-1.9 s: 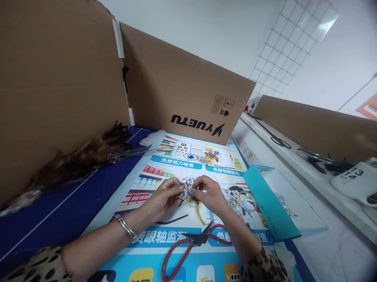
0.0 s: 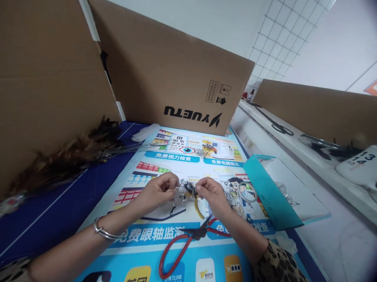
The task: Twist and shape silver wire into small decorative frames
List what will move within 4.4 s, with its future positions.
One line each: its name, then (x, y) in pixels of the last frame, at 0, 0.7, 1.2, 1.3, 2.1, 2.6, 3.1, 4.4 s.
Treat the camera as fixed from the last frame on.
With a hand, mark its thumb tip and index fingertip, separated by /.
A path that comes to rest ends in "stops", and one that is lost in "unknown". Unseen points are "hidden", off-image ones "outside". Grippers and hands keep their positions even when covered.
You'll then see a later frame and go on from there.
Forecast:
left hand: (174, 192)/(171, 190) (178, 195)/(173, 197) (174, 191)/(167, 189) (175, 191)/(168, 191) (176, 193)/(172, 195) (173, 191)/(169, 192) (174, 192)/(169, 195) (176, 194)/(172, 197)
right hand: (198, 187)/(198, 188) (191, 196)/(193, 194) (199, 193)/(200, 195) (196, 194)/(198, 194) (190, 199)/(192, 199) (191, 196)/(193, 197) (195, 197)/(197, 196) (194, 198)/(194, 199)

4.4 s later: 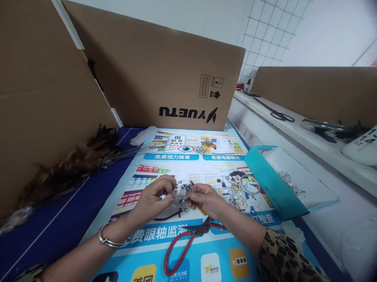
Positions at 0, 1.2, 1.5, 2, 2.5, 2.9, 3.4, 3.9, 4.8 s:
left hand: (173, 193)/(169, 196) (175, 190)/(170, 191) (175, 190)/(168, 190) (175, 189)/(167, 189) (178, 192)/(172, 194) (179, 194)/(174, 195) (179, 194)/(174, 195) (177, 188)/(169, 188) (178, 191)/(170, 193)
right hand: (191, 195)/(192, 196) (191, 193)/(195, 192) (192, 193)/(192, 188) (191, 194)/(190, 189) (189, 193)/(191, 194) (189, 194)/(190, 190) (189, 192)/(190, 187) (191, 189)/(191, 182) (189, 194)/(192, 183)

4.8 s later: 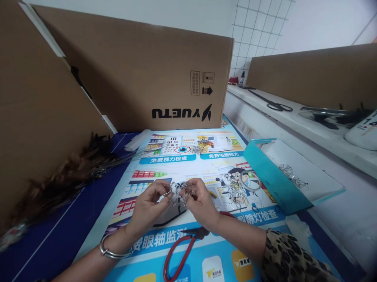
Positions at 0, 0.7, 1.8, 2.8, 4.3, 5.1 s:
tangled bunch of silver wire pieces: (180, 193) (180, 196) (184, 200) (184, 203) (181, 200) (183, 199)
left hand: (172, 196)/(164, 198) (170, 197)/(164, 200) (174, 203)/(170, 207) (176, 204)/(171, 207) (174, 197)/(171, 199) (176, 199)/(173, 201)
right hand: (184, 197)/(187, 185) (182, 205)/(183, 186) (190, 198)/(189, 189) (185, 198)/(185, 192) (187, 194)/(188, 191) (186, 195)/(193, 196)

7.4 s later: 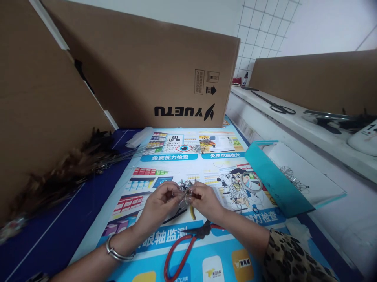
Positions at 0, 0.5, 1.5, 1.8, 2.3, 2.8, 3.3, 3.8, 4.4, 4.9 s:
left hand: (182, 196)/(179, 194) (182, 197)/(181, 195) (174, 191)/(175, 196) (175, 192)/(177, 190) (175, 196)/(177, 190) (176, 194)/(177, 190) (177, 194)/(181, 190) (171, 187)/(174, 184) (174, 192)/(179, 183) (177, 192)/(180, 184)
right hand: (190, 198)/(189, 202) (188, 198)/(188, 201) (193, 195)/(192, 194) (192, 193)/(192, 191) (187, 197)/(192, 195) (184, 205)/(187, 185) (188, 194)/(192, 192) (192, 192)/(193, 190) (184, 200)/(186, 188) (185, 198)/(188, 191)

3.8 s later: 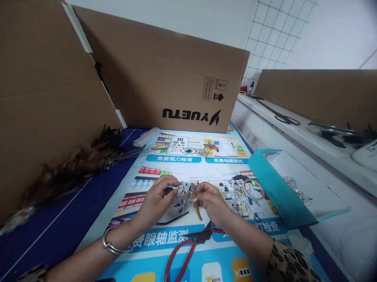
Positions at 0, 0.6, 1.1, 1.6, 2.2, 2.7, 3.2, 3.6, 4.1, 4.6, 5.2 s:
tangled bunch of silver wire pieces: (186, 194) (188, 195) (187, 193) (187, 192) (188, 194) (186, 195) (187, 195) (189, 191) (186, 195) (174, 191) (184, 164)
left hand: (176, 189)/(180, 186) (180, 193)/(185, 185) (182, 194)/(185, 186) (178, 192)/(182, 186) (182, 195)/(185, 189) (183, 198)/(184, 192) (180, 193)/(178, 195) (180, 191)/(182, 186) (180, 189)/(183, 190) (172, 181)/(171, 187) (175, 163)/(178, 165)
right hand: (196, 195)/(198, 193) (189, 202)/(191, 190) (191, 200)/(193, 193) (195, 192)/(198, 192) (195, 192)/(197, 191) (192, 193)/(195, 192) (194, 191)/(196, 191) (197, 188)/(199, 188) (191, 190)/(194, 190) (190, 184)/(193, 187) (199, 155)/(204, 162)

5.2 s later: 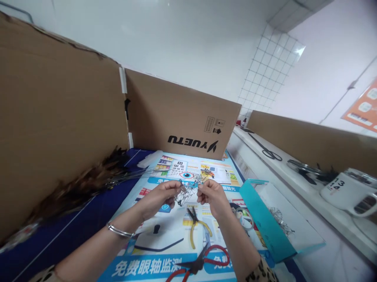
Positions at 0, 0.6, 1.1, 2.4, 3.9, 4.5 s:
right hand: (201, 185)/(204, 190) (204, 180)/(205, 186) (203, 182)/(203, 188) (195, 190)/(195, 193) (193, 196)/(191, 199) (193, 195)/(192, 197)

